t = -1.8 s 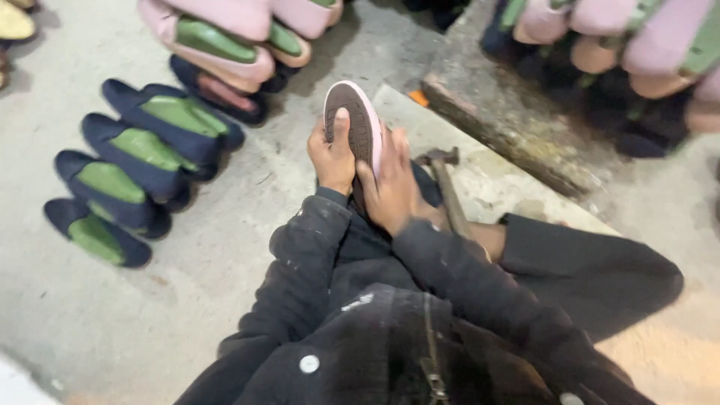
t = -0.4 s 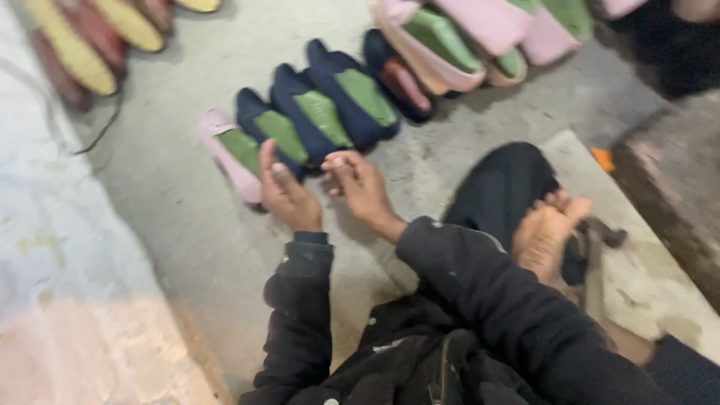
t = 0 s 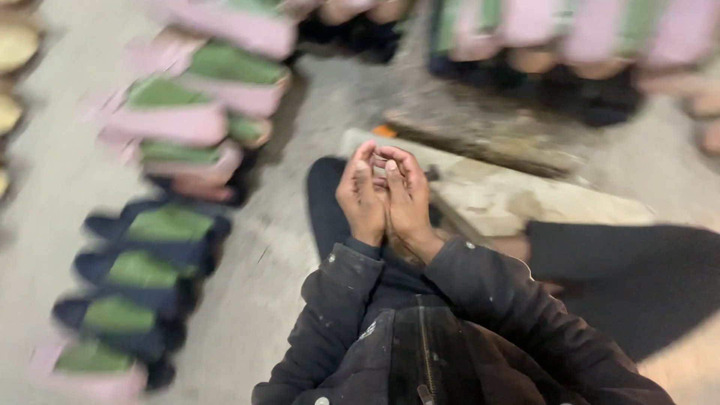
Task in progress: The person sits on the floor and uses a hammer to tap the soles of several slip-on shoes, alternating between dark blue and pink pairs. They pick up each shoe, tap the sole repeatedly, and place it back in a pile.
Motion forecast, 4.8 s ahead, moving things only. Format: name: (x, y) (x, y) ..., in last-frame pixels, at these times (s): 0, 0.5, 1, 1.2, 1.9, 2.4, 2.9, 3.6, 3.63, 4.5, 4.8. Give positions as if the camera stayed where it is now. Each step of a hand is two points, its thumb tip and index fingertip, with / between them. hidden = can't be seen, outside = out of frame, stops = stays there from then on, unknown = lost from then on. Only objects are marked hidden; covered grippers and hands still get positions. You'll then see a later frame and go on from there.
left hand: (360, 163)/(367, 144) (652, 140)/(674, 123) (685, 95)/(673, 74) (701, 97)/(687, 78) outside outside (640, 181)/(648, 162) (542, 43)/outside (543, 42)/outside (543, 47)/outside (542, 47)/outside
right hand: (393, 163)/(384, 147) (653, 147)/(661, 133) (678, 89)/(692, 67) (698, 93)/(714, 74) outside outside (657, 187)/(658, 169) (542, 57)/outside (544, 56)/outside (686, 17)/outside (686, 18)/outside

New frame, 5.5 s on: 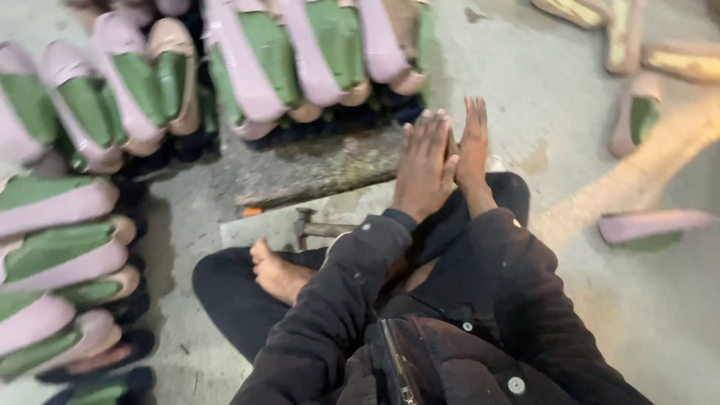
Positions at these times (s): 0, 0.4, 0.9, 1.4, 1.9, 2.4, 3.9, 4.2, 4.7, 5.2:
pink loafer on green last: (652, 228) (652, 228) (701, 206) (646, 163) (323, 268) (279, 354) (262, 334) (244, 329) (198, 329) (64, 344)
hammer with wooden handle: (324, 230) (324, 230) (324, 230) (324, 230) (375, 222) (329, 277) (329, 293) (319, 282) (318, 250) (299, 257)
left hand: (458, 155)/(449, 118) (600, 211)/(605, 190) (637, 230)/(630, 203) (641, 162)/(610, 154) (284, 224)/(322, 192) (258, 298)/(279, 283) (268, 278)/(275, 279) (245, 282)/(274, 276) (226, 268)/(258, 253) (241, 273)/(171, 238)
right hand: (448, 125)/(468, 95) (588, 202)/(617, 186) (611, 212)/(675, 248) (580, 207)/(602, 196) (384, 235)/(380, 205) (359, 343)/(312, 251) (289, 306)/(277, 292) (272, 285)/(261, 281) (255, 259)/(260, 260) (212, 263)/(207, 258)

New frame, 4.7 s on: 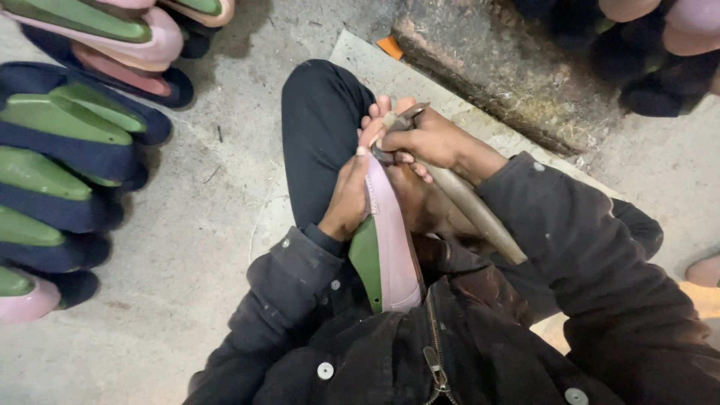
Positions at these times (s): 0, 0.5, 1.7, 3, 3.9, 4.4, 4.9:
pink loafer on green last: (388, 236) (444, 201) (375, 220) (382, 226) (369, 169) (444, 240) (426, 239)
hammer with wooden handle: (450, 183) (538, 251) (469, 255) (426, 181) (426, 201) (555, 261) (519, 204)
left hand: (370, 136)/(402, 141) (465, 205)/(479, 121) (403, 243)/(396, 235) (399, 304)/(410, 233) (390, 150)/(374, 102) (473, 249)/(461, 213) (458, 254)/(451, 209)
right hand: (387, 141)/(385, 143) (480, 188)/(458, 165) (428, 245)/(423, 241) (392, 173)/(385, 157) (417, 154)/(422, 98) (490, 249)/(472, 207) (459, 200)/(463, 183)

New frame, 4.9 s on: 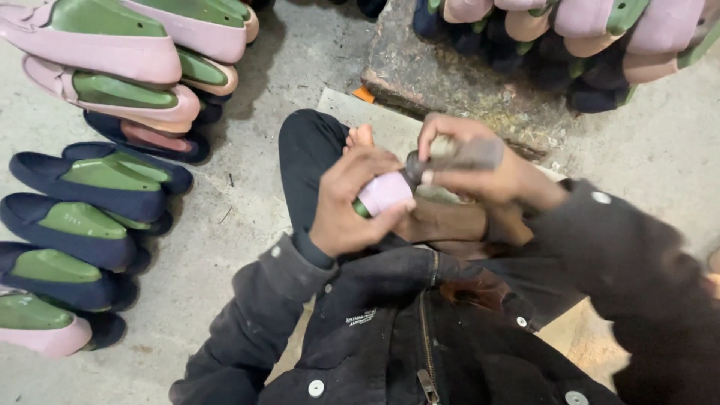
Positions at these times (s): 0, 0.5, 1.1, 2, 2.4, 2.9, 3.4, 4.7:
pink loafer on green last: (384, 195) (353, 189) (340, 152) (349, 160) (353, 163) (357, 168) (348, 154) (102, 206)
hammer with wooden handle: (467, 169) (426, 173) stops
left hand: (411, 202)/(399, 168) (378, 190)/(369, 161) (323, 112)/(321, 100) (340, 104)/(340, 89) (337, 106)/(349, 91) (370, 117)/(367, 92) (336, 122)/(329, 107) (59, 235)/(7, 232)
right hand: (416, 173)/(418, 161) (400, 197)/(391, 235) (333, 121)/(321, 115) (347, 105)/(339, 125) (341, 105)/(341, 126) (341, 109)/(340, 126) (355, 121)/(348, 102) (128, 253)/(75, 198)

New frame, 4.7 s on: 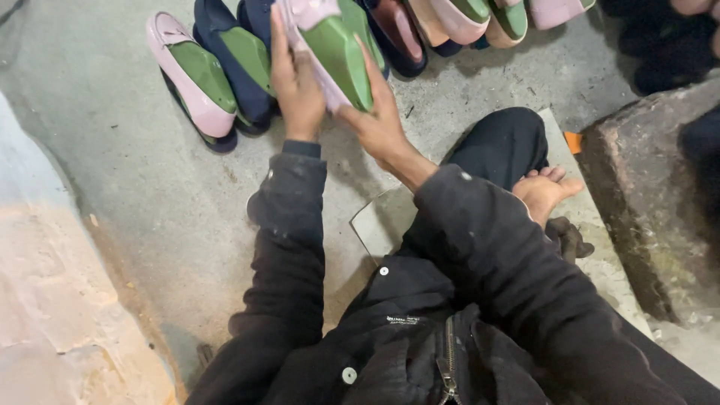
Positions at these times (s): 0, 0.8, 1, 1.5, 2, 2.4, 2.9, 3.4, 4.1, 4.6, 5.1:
pink loafer on green last: (326, 51) (333, 8) (323, 22) stops
left hand: (296, 47)/(273, 11) (336, 30)/outside (386, 58)/(375, 18) (652, 208)/(677, 199) outside outside (717, 322)/outside (709, 316)/outside (707, 315)/outside (701, 313)/(719, 305) (703, 314)/outside
right hand: (339, 111)/(357, 34) (350, 54)/(363, 4) (407, 65)/(411, 25) (657, 241)/(676, 216) (709, 337)/outside (708, 342)/outside (701, 333)/(718, 320) (697, 330)/(716, 318) (698, 330)/(712, 316) stops

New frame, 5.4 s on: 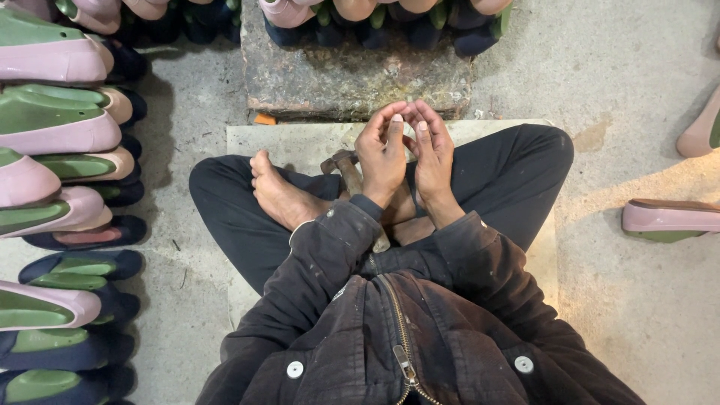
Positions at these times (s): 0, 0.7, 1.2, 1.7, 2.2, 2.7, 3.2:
pink loafer on green last: (675, 219) (675, 219) (675, 219) (696, 230) (623, 149) (344, 153) (315, 186)
hammer with wooden handle: (350, 178) (350, 178) (350, 178) (350, 178) (350, 178) (387, 220) (415, 203)
left hand: (397, 118)/(403, 103) (468, 103)/(477, 87) (679, 176)/(678, 174) (689, 229)/(672, 218) (635, 109)/(624, 101) (313, 96)/(337, 81) (279, 124)/(295, 114)
right hand: (421, 123)/(420, 102) (485, 115)/(486, 93) (696, 185)/(696, 171) (640, 209)/(671, 253) (605, 160)/(621, 144) (376, 133)/(379, 156) (395, 198)/(394, 124)

